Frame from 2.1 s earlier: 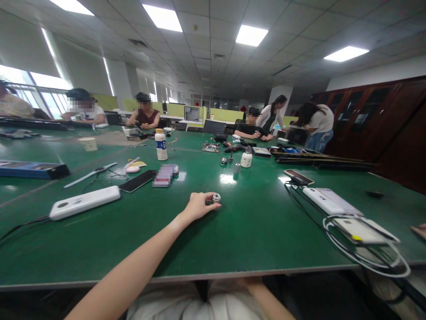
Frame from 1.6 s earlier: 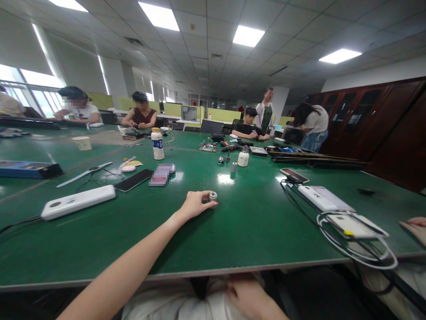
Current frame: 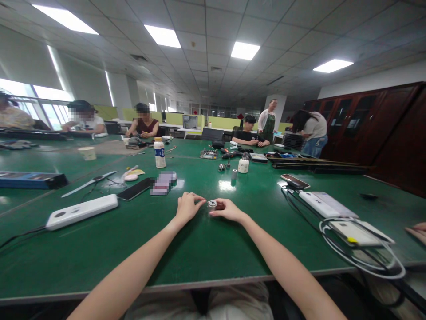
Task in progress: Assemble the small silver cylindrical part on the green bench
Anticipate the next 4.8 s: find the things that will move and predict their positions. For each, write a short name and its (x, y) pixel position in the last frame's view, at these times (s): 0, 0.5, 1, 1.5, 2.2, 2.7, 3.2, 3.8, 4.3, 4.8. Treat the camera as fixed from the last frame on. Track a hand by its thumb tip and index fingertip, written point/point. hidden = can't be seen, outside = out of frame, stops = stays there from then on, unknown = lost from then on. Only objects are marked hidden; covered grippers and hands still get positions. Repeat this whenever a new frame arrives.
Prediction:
left hand: (205, 201)/(205, 202) (212, 199)/(213, 200) (212, 201)/(214, 201) (215, 202)/(215, 201) (203, 207)/(206, 202) (213, 200)/(213, 194) (213, 202)/(215, 195) (214, 201)/(214, 195) (201, 202)/(202, 198) (202, 199)/(203, 194)

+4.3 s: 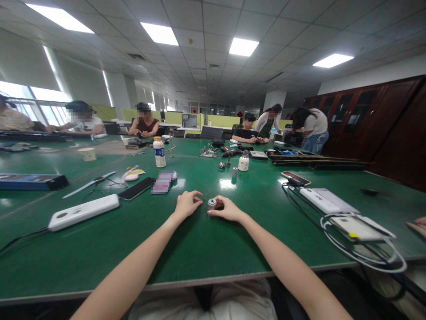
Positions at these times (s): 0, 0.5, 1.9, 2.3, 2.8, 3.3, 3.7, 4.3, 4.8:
left hand: (202, 201)/(203, 196) (203, 197)/(203, 193) (214, 200)/(216, 193) (213, 201)/(216, 193) (215, 199)/(215, 193) (215, 199)/(215, 193) (214, 200)/(215, 193) (214, 199)/(214, 192) (210, 194)/(210, 188)

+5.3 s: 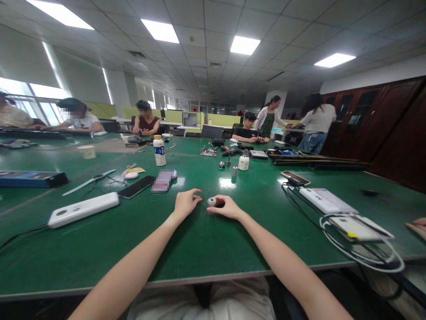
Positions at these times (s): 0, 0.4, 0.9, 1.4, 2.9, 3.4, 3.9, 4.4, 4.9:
left hand: (201, 198)/(203, 192) (213, 198)/(214, 191) (213, 200)/(215, 191) (214, 200)/(213, 190) (218, 208)/(216, 204) (217, 208)/(214, 207) stops
right hand: (207, 212)/(209, 204) (207, 212)/(209, 205) (207, 212)/(210, 206) (207, 212)/(210, 208) (220, 200)/(217, 194) (214, 199)/(209, 197) stops

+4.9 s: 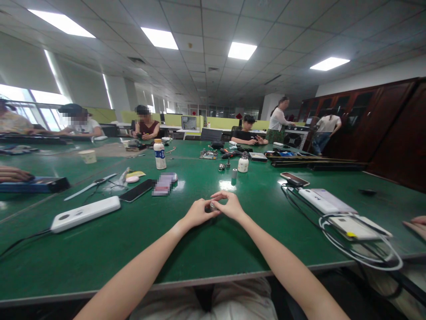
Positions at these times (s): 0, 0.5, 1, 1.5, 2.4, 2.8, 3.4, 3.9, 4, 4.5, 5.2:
right hand: (213, 202)/(211, 198) (214, 201)/(212, 196) (216, 196)/(216, 193) (221, 205)/(220, 201) (212, 201)/(212, 200) (213, 200)/(214, 199) (213, 200)/(213, 199) (214, 200)/(213, 199) (214, 200)/(213, 198) (213, 202)/(211, 199) (213, 202)/(211, 201)

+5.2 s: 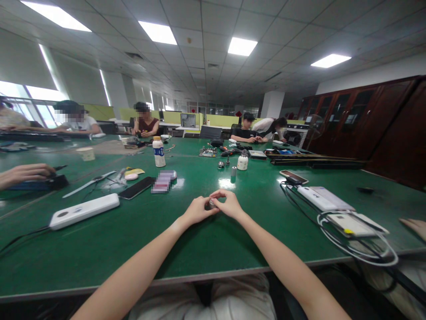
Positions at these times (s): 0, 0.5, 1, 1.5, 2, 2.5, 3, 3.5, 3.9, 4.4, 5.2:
right hand: (212, 200)/(210, 198) (212, 200)/(210, 197) (212, 200)/(211, 197) (212, 200)/(211, 198) (212, 199)/(211, 197) (223, 196)/(221, 195) (221, 194)/(220, 193) (212, 199)/(211, 198) (212, 197)/(212, 194) (216, 194)/(214, 192) (213, 199)/(210, 195)

